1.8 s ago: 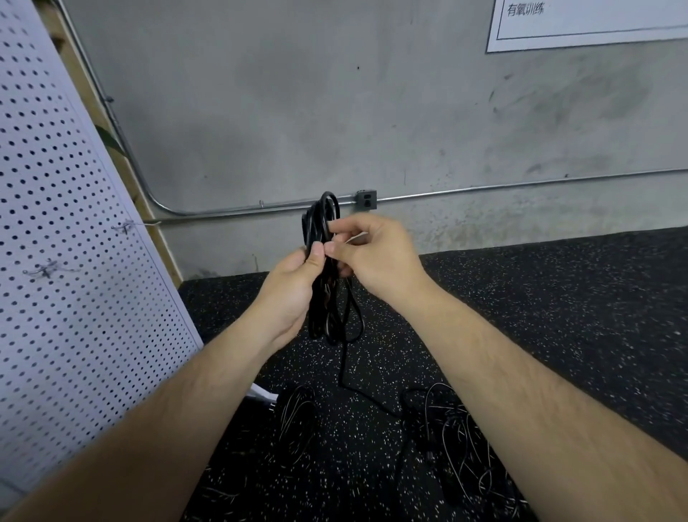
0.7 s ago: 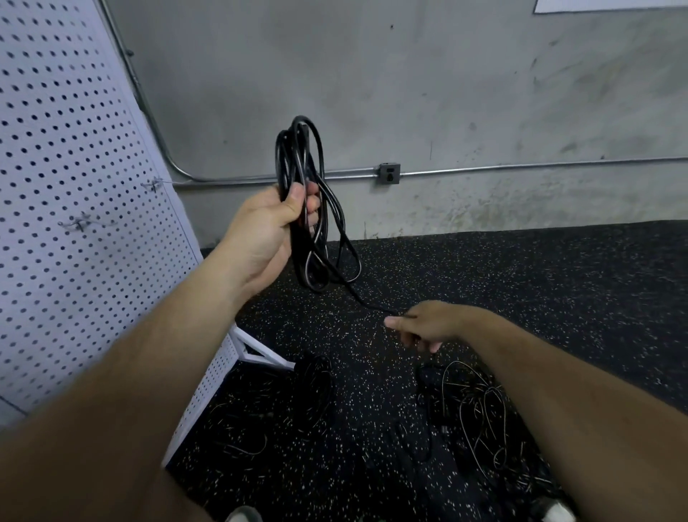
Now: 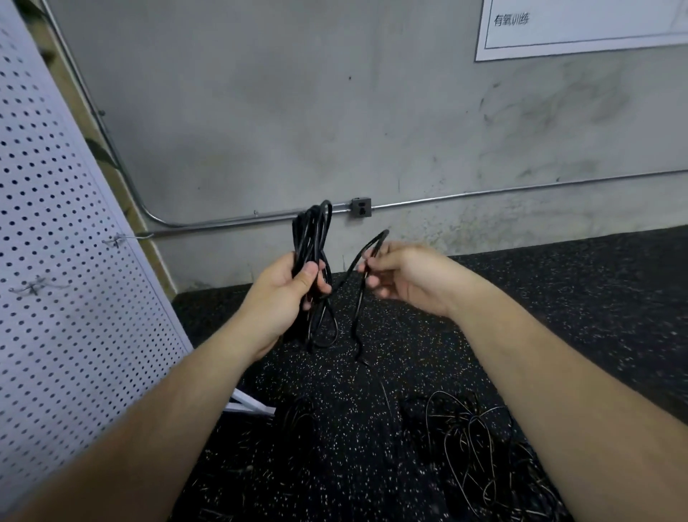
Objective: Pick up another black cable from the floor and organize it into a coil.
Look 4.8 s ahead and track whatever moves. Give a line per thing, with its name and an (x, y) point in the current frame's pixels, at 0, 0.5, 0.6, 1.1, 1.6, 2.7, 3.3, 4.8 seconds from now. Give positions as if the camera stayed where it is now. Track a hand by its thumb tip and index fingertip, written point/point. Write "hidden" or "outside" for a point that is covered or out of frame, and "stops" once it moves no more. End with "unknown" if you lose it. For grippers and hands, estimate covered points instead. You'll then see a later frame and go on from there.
black power cable: (314, 269) (339, 283) (338, 282) (324, 271) (308, 270) (329, 285) (348, 329) (350, 293)
left hand: (311, 266)/(324, 269) (337, 270)/(354, 267) (334, 266)/(351, 260) (322, 248)/(338, 254) (297, 237)/(300, 249) (321, 254)/(311, 261) (344, 292)/(355, 286) (315, 304)/(315, 299)
right hand: (367, 266)/(361, 259) (351, 254)/(346, 250) (345, 257)/(340, 255) (327, 275)/(322, 255) (318, 338)/(315, 271) (338, 294)/(338, 267) (335, 281)/(345, 286) (370, 279)/(377, 268)

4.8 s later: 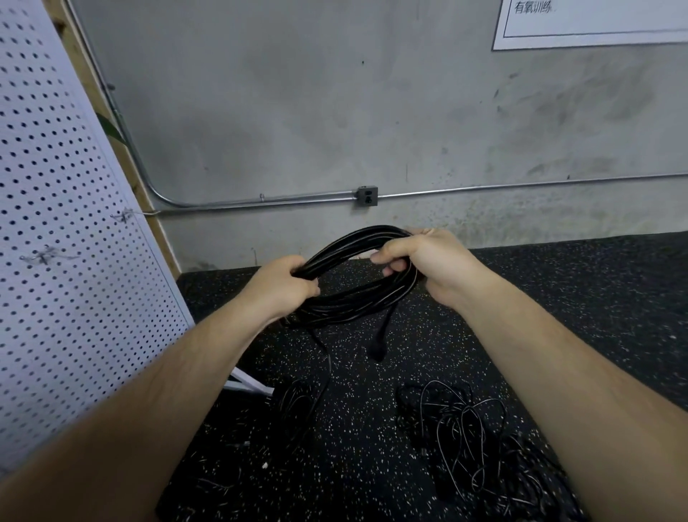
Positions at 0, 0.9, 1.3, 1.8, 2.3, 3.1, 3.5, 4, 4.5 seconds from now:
black power cable: (353, 278) (344, 271) (349, 289) (347, 321) (363, 313) (294, 242) (274, 246) (310, 253) (359, 266)
left hand: (317, 287)/(318, 282) (296, 270)/(330, 228) (321, 296)/(335, 233) (352, 284)/(358, 296) (356, 290)/(366, 299) (276, 232)/(282, 236) (256, 238)/(263, 241) (303, 252)/(309, 255) (365, 258)/(373, 248)
right hand: (373, 264)/(380, 254) (379, 257)/(362, 204) (379, 261)/(353, 251) (381, 262)/(335, 261) (374, 261)/(351, 245) (321, 387)/(317, 364) (318, 350)/(317, 359) (370, 253)/(364, 249) (366, 234)/(367, 216)

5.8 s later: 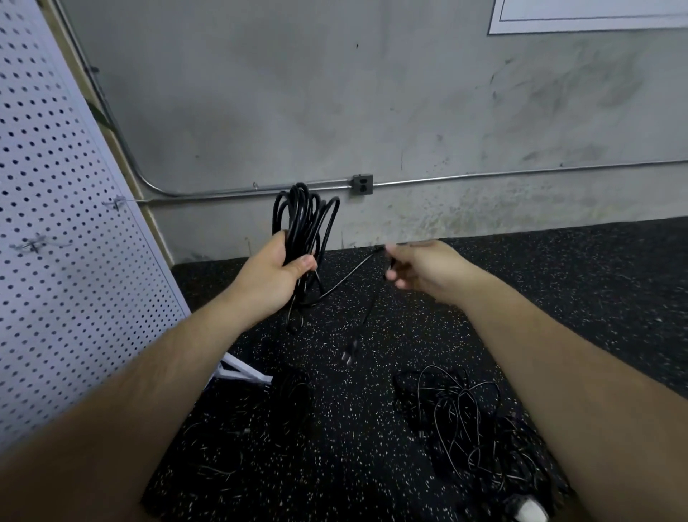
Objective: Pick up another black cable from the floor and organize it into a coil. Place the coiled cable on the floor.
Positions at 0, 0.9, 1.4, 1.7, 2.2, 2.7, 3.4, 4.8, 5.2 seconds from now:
black power cable: (303, 245) (349, 245) (355, 271) (352, 264) (343, 274) (340, 305) (281, 359) hidden (280, 490)
left hand: (310, 254)/(315, 251) (342, 234)/(337, 237) (349, 252)/(341, 254) (340, 247)/(333, 249) (327, 246)/(317, 253) (338, 278)/(332, 263) (268, 307)/(271, 314) (280, 471)/(270, 455) (375, 445)/(377, 426)
right hand: (389, 250)/(386, 261) (356, 217)/(403, 198) (354, 261)/(340, 260) (346, 260)/(341, 253) (361, 276)/(358, 266) (310, 237)/(323, 262) (296, 287)/(307, 301) (296, 461)/(303, 467) (379, 446)/(382, 436)

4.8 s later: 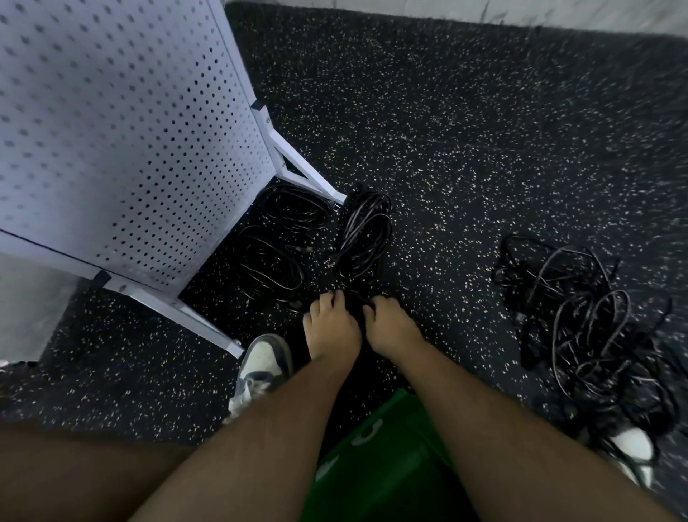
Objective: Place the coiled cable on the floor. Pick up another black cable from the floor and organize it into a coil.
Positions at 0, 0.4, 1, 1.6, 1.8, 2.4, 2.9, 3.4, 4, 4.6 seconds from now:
black power cable: (575, 317) (575, 317) (585, 316) outside hidden outside hidden hidden outside outside
left hand: (346, 309)/(336, 287) (475, 324)/(480, 300) (561, 325)/(562, 311) outside outside unknown
right hand: (367, 305)/(372, 310) (483, 327)/(485, 315) (571, 337)/(567, 321) outside unknown

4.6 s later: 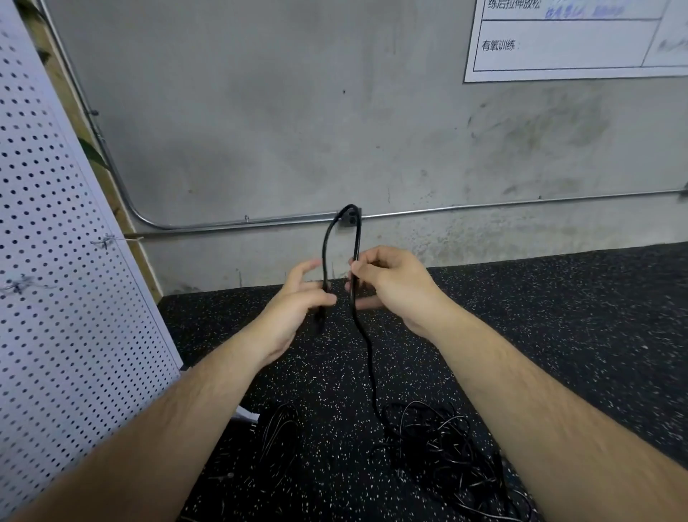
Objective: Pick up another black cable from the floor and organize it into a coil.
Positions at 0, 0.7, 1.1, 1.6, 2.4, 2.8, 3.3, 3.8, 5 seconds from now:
black power cable: (346, 253) (326, 271) (242, 243) (296, 285) (343, 296) (344, 290) (310, 273) (305, 263) (326, 285)
left hand: (338, 299)/(326, 264) (322, 282)/(334, 271) (238, 242)/(249, 224) (272, 278)/(284, 269) (350, 294)/(359, 279) (342, 302)/(344, 322) (306, 274)/(313, 294) (319, 260)/(302, 293) (307, 262)/(310, 309)
right hand: (355, 263)/(353, 272) (368, 326)/(356, 321) (358, 375)/(359, 386) (377, 269)/(374, 283) (342, 243)/(342, 250) (357, 249)/(357, 259) (327, 303)/(339, 339) (347, 344)/(374, 355) (382, 245)/(370, 256)

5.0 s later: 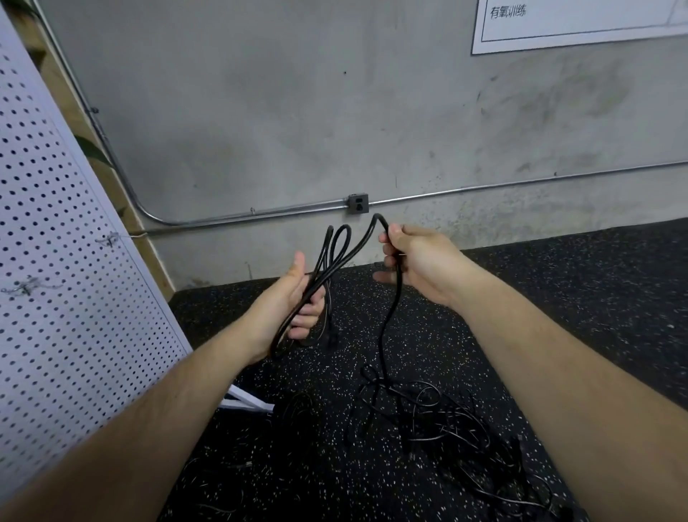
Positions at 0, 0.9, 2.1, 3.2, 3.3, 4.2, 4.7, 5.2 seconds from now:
black power cable: (331, 274) (332, 266) (380, 237) (374, 274) (377, 285) (361, 269) (333, 265) (341, 269)
left hand: (310, 252)/(316, 300) (321, 251)/(297, 288) (347, 295)/(336, 276) (312, 263)/(354, 304) (336, 277)/(366, 305) (330, 269)/(336, 285) (303, 255)/(299, 280) (303, 291)/(309, 302)
right hand: (389, 231)/(376, 243) (336, 298)/(335, 288) (364, 250)/(371, 258) (382, 264)/(381, 290) (394, 284)/(387, 305) (380, 273)/(379, 282) (364, 275)/(360, 279) (373, 266)/(370, 280)

